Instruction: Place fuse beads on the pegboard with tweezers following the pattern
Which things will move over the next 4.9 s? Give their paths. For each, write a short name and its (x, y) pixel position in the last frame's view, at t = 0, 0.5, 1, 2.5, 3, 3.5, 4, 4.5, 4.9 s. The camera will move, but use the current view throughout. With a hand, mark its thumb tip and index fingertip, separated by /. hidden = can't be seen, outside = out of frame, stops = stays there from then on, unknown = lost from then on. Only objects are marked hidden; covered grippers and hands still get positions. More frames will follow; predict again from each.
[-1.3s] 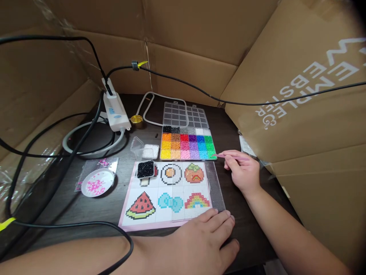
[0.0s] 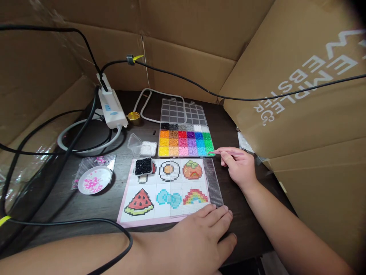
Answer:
pink tweezers: (228, 153) (229, 151) (233, 152) (216, 168) stops
right hand: (221, 151)/(217, 151) (223, 150)/(218, 150) (229, 149)/(225, 150) (209, 169)/(204, 170) (208, 169)/(203, 170) stops

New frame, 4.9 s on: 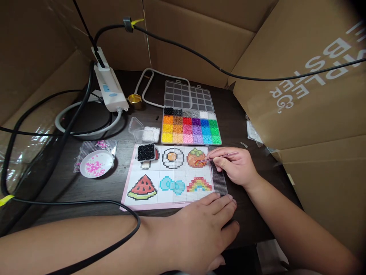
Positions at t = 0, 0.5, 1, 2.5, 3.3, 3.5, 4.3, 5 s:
pink tweezers: (221, 157) (222, 155) (239, 137) (235, 138) (221, 156) (221, 156) (220, 157) (223, 155)
right hand: (212, 158)/(206, 158) (215, 156)/(210, 158) (236, 134)/(231, 134) (230, 136)/(225, 135) (214, 158)/(209, 159) (214, 158)/(209, 159) (214, 158)/(208, 159) (217, 155)/(213, 156)

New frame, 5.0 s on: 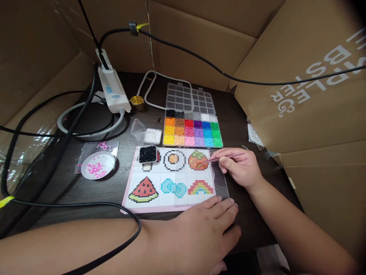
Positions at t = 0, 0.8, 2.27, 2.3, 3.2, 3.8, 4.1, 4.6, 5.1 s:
pink tweezers: (225, 157) (232, 144) (233, 139) stops
left hand: (234, 268)/(239, 227) (233, 267)/(240, 226) (231, 262)/(238, 226) (231, 261)/(238, 226) (233, 267)/(239, 226) stops
right hand: (219, 158)/(215, 158) (234, 140)/(229, 140) (227, 138)/(223, 137) stops

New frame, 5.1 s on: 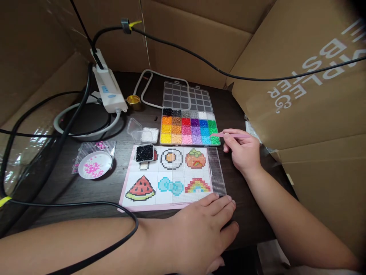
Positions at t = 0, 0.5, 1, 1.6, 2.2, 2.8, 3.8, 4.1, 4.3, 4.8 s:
pink tweezers: (230, 135) (231, 135) (231, 136) (231, 135) (255, 143) (241, 190) (296, 230) (299, 232) (294, 228) (254, 204)
clear square pegboard: (197, 175) (197, 175) (197, 175) (197, 175) (197, 175) (199, 174) (232, 191) (236, 194) (233, 193) (205, 182)
left hand: (231, 263)/(237, 224) (230, 258)/(239, 227) (236, 265)/(242, 241) (227, 261)/(239, 238) outside/(247, 216) (206, 213)/(185, 174) outside/(239, 238) outside/(248, 241) outside/(245, 244) (207, 248)/(204, 221)
right hand: (224, 134)/(222, 133) (223, 134)/(223, 132) (224, 134)/(222, 134) (224, 133)/(222, 132) (243, 149)/(232, 140) (228, 199)/(225, 180) (278, 219)/(271, 203) (287, 222)/(279, 207) (281, 220)/(273, 205) (240, 204)/(235, 186)

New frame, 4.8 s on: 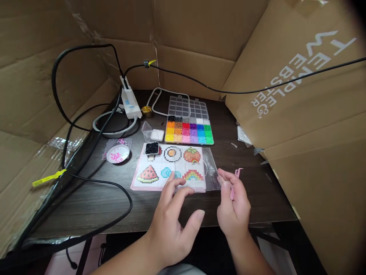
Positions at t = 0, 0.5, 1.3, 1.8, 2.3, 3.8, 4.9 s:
pink tweezers: (234, 185) (228, 183) (225, 183) (226, 182) (224, 180) (249, 174) (229, 123)
left hand: (195, 212)/(194, 193) (190, 198)/(187, 182) (183, 199)/(183, 184) (171, 216)/(168, 183) (176, 216)/(170, 181) (183, 216)/(181, 181) (224, 236)/(235, 207)
right hand: (223, 185)/(221, 173) (217, 185)/(215, 172) (215, 186)/(214, 172) (214, 187)/(213, 173) (214, 187)/(213, 173) (252, 184)/(248, 166) (235, 116)/(226, 119)

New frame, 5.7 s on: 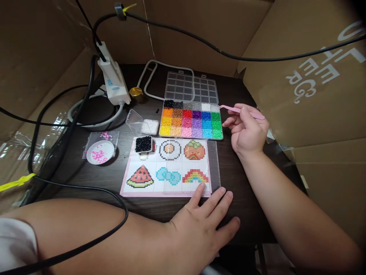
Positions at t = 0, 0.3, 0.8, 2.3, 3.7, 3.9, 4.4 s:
pink tweezers: (243, 112) (241, 112) (231, 114) (224, 120) (235, 129) (231, 159) (221, 159)
left hand: (224, 254)/(240, 221) (225, 254)/(240, 221) (225, 226)/(242, 217) (225, 226)/(241, 216) (220, 251)/(236, 218) stops
right hand: (243, 105)/(236, 107) (242, 106)/(236, 107) (226, 110)/(222, 112) (221, 117)/(217, 121) (237, 127)/(236, 128) (229, 157)/(226, 158) (214, 156)/(209, 156)

